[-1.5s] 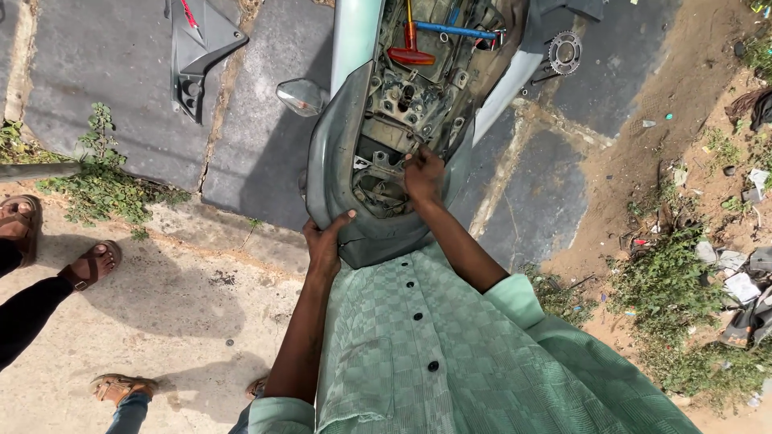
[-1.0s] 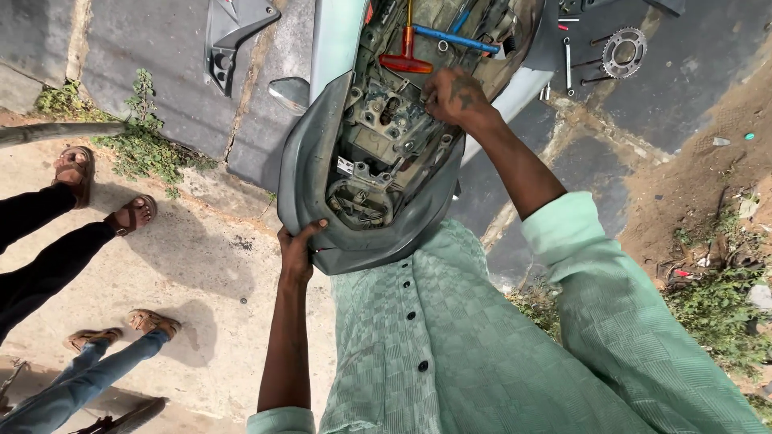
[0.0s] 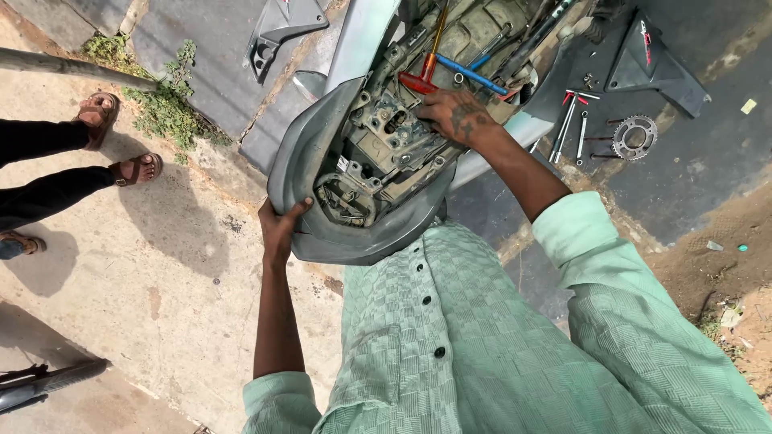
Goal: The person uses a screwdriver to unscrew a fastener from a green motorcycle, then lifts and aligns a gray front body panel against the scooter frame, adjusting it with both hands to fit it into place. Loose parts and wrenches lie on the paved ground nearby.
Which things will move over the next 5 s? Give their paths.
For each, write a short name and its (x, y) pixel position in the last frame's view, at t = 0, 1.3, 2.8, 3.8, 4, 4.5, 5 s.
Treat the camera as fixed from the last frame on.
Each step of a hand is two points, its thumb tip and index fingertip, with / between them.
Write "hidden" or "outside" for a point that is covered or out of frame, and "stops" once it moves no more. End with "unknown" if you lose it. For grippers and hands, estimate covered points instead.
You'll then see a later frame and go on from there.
left hand: (307, 201)/(294, 190) (426, 102)/(421, 99) (438, 106)/(426, 104) (414, 100)/(416, 102) (408, 104)/(418, 100) (414, 97)/(413, 103) (417, 107)/(417, 102)
right hand: (434, 129)/(419, 114) (431, 102)/(436, 97) (422, 119)/(436, 111) (419, 126)/(427, 121) (421, 122)/(426, 122) (425, 126)/(428, 118) (417, 122)/(431, 126)

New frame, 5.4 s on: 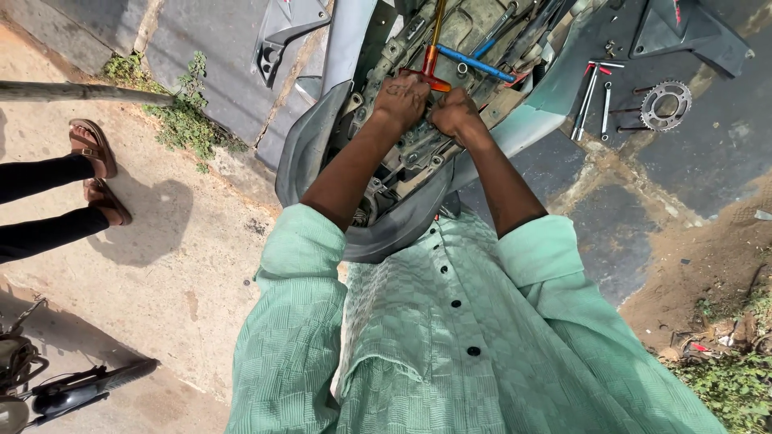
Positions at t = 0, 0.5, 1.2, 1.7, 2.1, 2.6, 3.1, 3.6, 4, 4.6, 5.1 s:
small white wiring connector: (431, 105) hidden hidden hidden hidden hidden (441, 103) (434, 86) (433, 96) (428, 99) (426, 96)
left hand: (421, 93)/(418, 94) (437, 81)/(436, 82) (449, 73)/(453, 72) (451, 74)/(444, 77) (441, 86)/(446, 73) (439, 95)/(441, 75) (435, 83)/(431, 65) (433, 82)/(440, 62) (441, 68)/(445, 70) (422, 77)/(436, 83) (424, 66)/(435, 74)
right hand: (436, 111)/(440, 117) (432, 105)/(441, 110) (449, 84)/(454, 90) (452, 84)/(456, 88) (446, 101)/(450, 105) (442, 93)/(446, 98) (436, 102)/(435, 102) (427, 97)/(432, 94) stops

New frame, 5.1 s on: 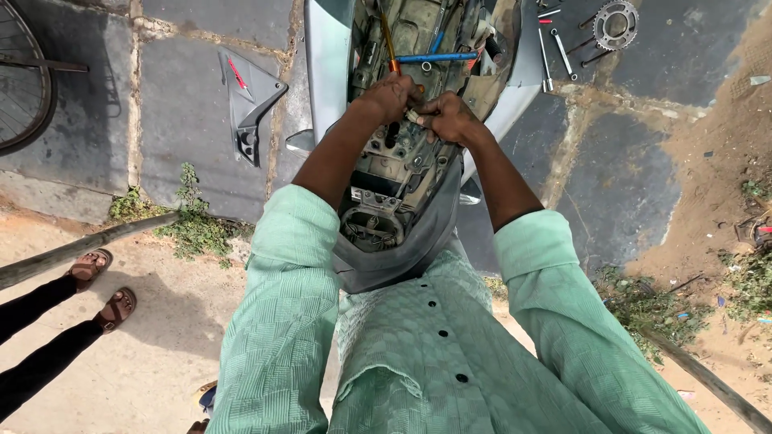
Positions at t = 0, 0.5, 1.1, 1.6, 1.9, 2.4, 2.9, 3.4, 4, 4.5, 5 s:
left hand: (401, 94)/(413, 96) (413, 98)/(409, 100) (403, 100)/(397, 107) (403, 99)/(403, 101) (400, 105)/(395, 107) (408, 98)/(408, 95) (410, 115)/(405, 99) (407, 111)/(401, 103) (412, 116)/(402, 100) (409, 121)/(402, 117) (397, 109)/(401, 103)
right hand: (417, 121)/(414, 114) (417, 122)/(422, 120) (419, 121)/(423, 116) (418, 121)/(419, 117) (417, 120)/(423, 128) (419, 117)/(422, 125) (420, 118)/(422, 122) (414, 114)/(420, 115) stops

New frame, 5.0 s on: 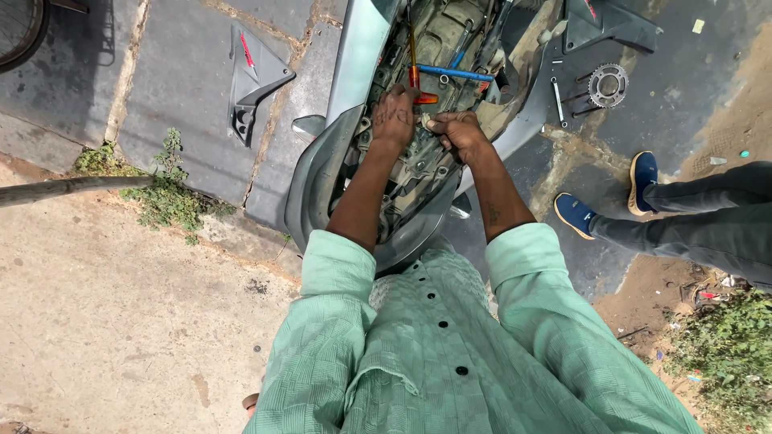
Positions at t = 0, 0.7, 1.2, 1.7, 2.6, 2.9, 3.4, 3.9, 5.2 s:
left hand: (410, 110)/(414, 105) (414, 112)/(410, 95) (421, 118)/(423, 107) (414, 119)/(415, 113) (426, 96)/(424, 99) (417, 106)/(413, 107) (414, 109)/(422, 110) stops

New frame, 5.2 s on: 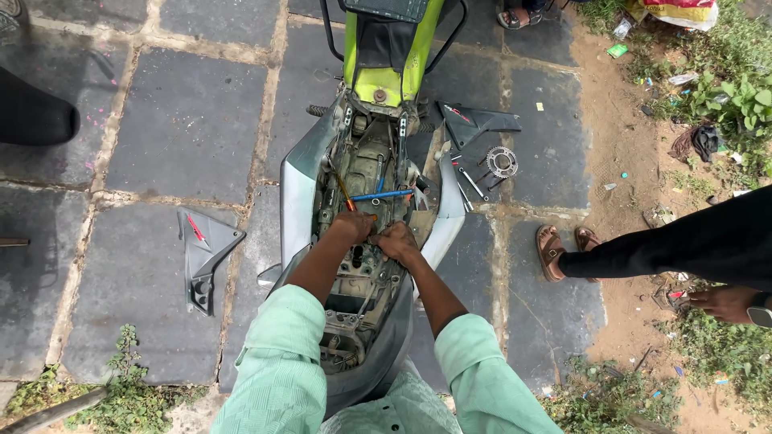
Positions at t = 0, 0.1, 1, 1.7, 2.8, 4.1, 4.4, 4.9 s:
small white wiring connector: (373, 237) (372, 238) (373, 240) (371, 238) (374, 235) (376, 224) stops
left hand: (362, 235)/(368, 230) (363, 231)/(367, 225) (363, 230)/(361, 233) (357, 228)/(361, 229) (355, 301)/(335, 305) (384, 244)/(376, 237) (390, 230)/(387, 229) (387, 221)/(383, 232)
right hand: (371, 240)/(381, 250) (372, 240)/(380, 250) (373, 240)/(378, 244) (372, 240)/(378, 249) (370, 237)/(380, 239) (371, 214)/(376, 218) (373, 217)/(376, 219) (369, 222)/(374, 219)

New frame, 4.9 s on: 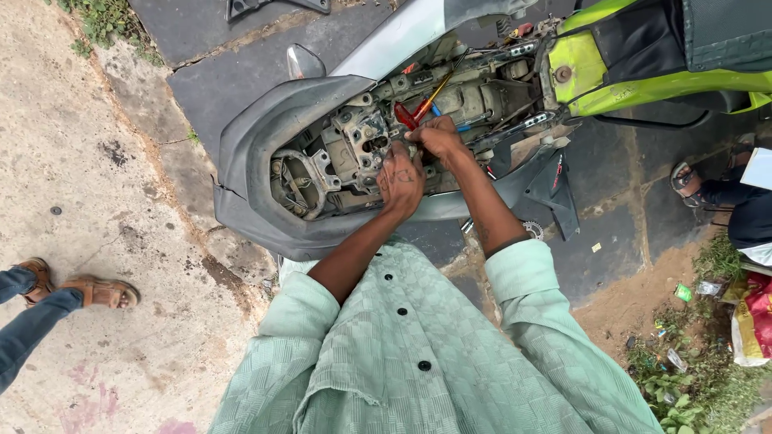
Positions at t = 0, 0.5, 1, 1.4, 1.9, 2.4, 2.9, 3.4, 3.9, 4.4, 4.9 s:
left hand: (419, 154)/(404, 156) (420, 152)/(402, 147) (417, 149)/(413, 157) (416, 149)/(405, 139) (414, 151)/(412, 143) (415, 153)/(411, 147) (412, 151)/(408, 149) (407, 151)/(408, 150) (407, 149)/(406, 154) (404, 148)/(404, 157) (405, 155)/(402, 148)
right hand: (407, 136)/(413, 139) (410, 127)/(418, 133) (411, 134)/(409, 119) (406, 125)/(408, 122) (413, 137)/(403, 132) (413, 138)/(405, 137) (412, 131)/(408, 129) (407, 130)/(408, 130) (404, 131)/(408, 130) (403, 130)/(408, 129) (405, 130)/(411, 139)

